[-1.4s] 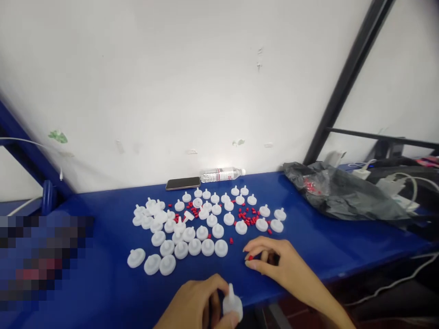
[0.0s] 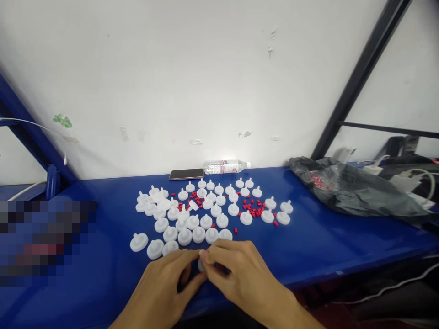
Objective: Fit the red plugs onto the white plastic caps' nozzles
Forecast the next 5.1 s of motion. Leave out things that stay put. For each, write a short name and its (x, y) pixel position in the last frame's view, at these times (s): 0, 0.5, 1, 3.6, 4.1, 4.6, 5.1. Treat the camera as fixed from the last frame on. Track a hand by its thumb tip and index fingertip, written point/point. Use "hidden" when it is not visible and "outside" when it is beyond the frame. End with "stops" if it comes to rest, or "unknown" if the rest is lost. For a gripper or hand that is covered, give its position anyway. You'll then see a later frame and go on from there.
white plastic nozzle cap: (202, 264) (201, 266) (186, 260) hidden (114, 232) stops
white plastic nozzle cap: (139, 242) (139, 242) (139, 242) (139, 242) (150, 260) (168, 288) (180, 287)
small red plug: (198, 255) (196, 255) (195, 255) hidden (109, 226) stops
small red plug: (236, 230) (236, 230) (236, 230) (238, 229) (238, 236) (238, 246) (208, 280)
left hand: (200, 270)/(191, 283) (201, 270)/(196, 277) (195, 273)/(196, 249) unknown
right hand: (206, 260)/(206, 274) (208, 260)/(207, 270) (203, 263)/(206, 263) (238, 231)/(233, 230) (239, 231)/(239, 233) (239, 244)/(236, 244) (200, 286)/(203, 285)

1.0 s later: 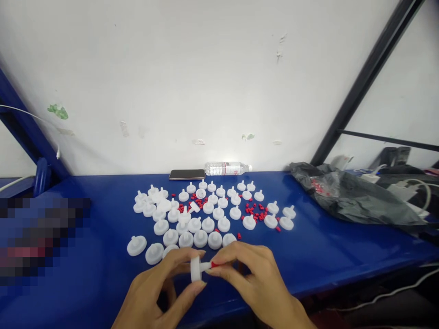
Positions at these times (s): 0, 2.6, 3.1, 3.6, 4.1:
white plastic nozzle cap: (198, 269) hidden (113, 234) stops
white plastic nozzle cap: (136, 245) (136, 245) (150, 265) (172, 298) (184, 296)
small red plug: (214, 265) hidden (108, 227) stops
small red plug: (239, 236) (242, 233) (244, 240) (247, 252) (213, 289)
right hand: (209, 270)/(212, 269) (243, 235)/(237, 234) (243, 235)/(243, 237) (247, 250)/(245, 250) (206, 295)/(210, 294)

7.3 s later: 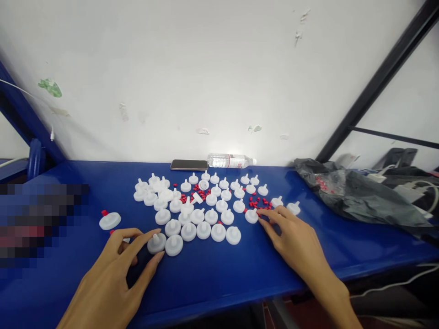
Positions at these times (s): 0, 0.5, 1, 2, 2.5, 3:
white plastic nozzle cap: (156, 243) (148, 245) (150, 246) (190, 280) stops
small red plug: hidden (265, 213) (267, 217) (225, 271) (197, 270) (199, 270)
left hand: (160, 248)/(158, 235) (154, 252)/(145, 237) (155, 251)/(146, 237) (196, 287)/(196, 269) stops
right hand: (263, 220)/(258, 213) (268, 217)/(268, 215) (270, 218)/(268, 219) (220, 275)/(216, 269) (198, 274)/(193, 280) (196, 276)/(193, 274)

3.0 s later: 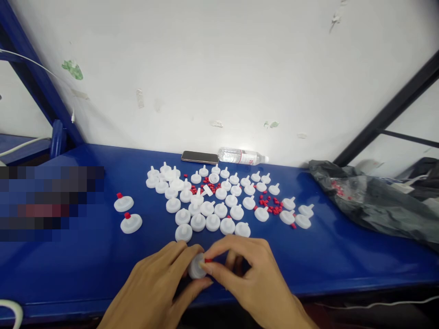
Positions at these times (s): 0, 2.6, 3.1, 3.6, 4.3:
white plastic nozzle cap: (198, 267) (138, 232) stops
white plastic nozzle cap: (184, 233) (184, 233) (184, 236) (185, 240) (198, 253)
small red plug: (208, 260) hidden (134, 225) stops
small red plug: hidden hidden (271, 208) (276, 208) (215, 252)
right hand: (205, 265)/(203, 263) (289, 204)/(296, 220) (275, 210)/(271, 210) (280, 207)/(279, 213) (221, 248)/(211, 251)

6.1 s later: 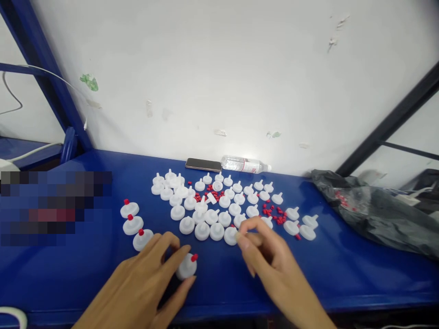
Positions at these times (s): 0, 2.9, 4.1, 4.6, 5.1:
white plastic nozzle cap: (187, 266) (158, 231) stops
white plastic nozzle cap: hidden (188, 263) (200, 279) (197, 282) (196, 290)
small red plug: (194, 258) (156, 224) stops
small red plug: hidden (259, 237) (212, 279) hidden hidden
left hand: (184, 273)/(193, 252) (204, 268)/(199, 244) (202, 285)/(210, 247) (193, 297)/(203, 255) (189, 297)/(205, 265)
right hand: (238, 234)/(239, 245) (253, 240)/(248, 231) (207, 283)/(214, 300) (215, 277)/(211, 294) (213, 292)/(208, 297)

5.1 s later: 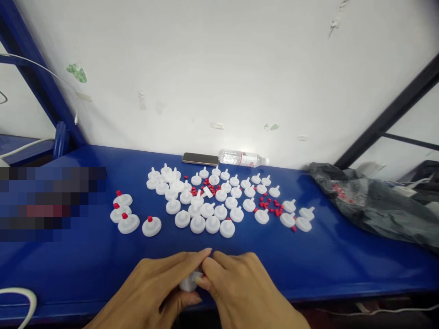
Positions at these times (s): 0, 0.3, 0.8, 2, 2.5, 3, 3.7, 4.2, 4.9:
white plastic nozzle cap: (191, 281) (190, 277) (166, 253) (151, 217) stops
white plastic nozzle cap: (227, 228) (227, 228) (227, 228) (228, 233) (199, 253) (199, 259) (200, 259) (197, 254) (199, 258)
small red plug: hidden hidden (174, 245) (149, 209) stops
small red plug: (228, 218) (228, 218) (228, 218) (228, 218) (229, 219) (229, 220) (220, 231) (211, 242) hidden
left hand: (184, 289)/(199, 258) (189, 278)/(202, 253) (170, 257)/(178, 236) (173, 257)/(184, 241) (202, 263)/(201, 238) (202, 267)/(202, 245) (202, 268)/(205, 246) (201, 263)/(203, 239) (196, 275)/(203, 242)
right hand: (208, 284)/(203, 289) (208, 275)/(201, 286) (206, 267)/(216, 292) (236, 229)/(242, 248) (232, 220)/(235, 233) (233, 222)/(233, 223) (208, 250)/(205, 252) (213, 247)/(209, 247) (221, 253)/(225, 283)

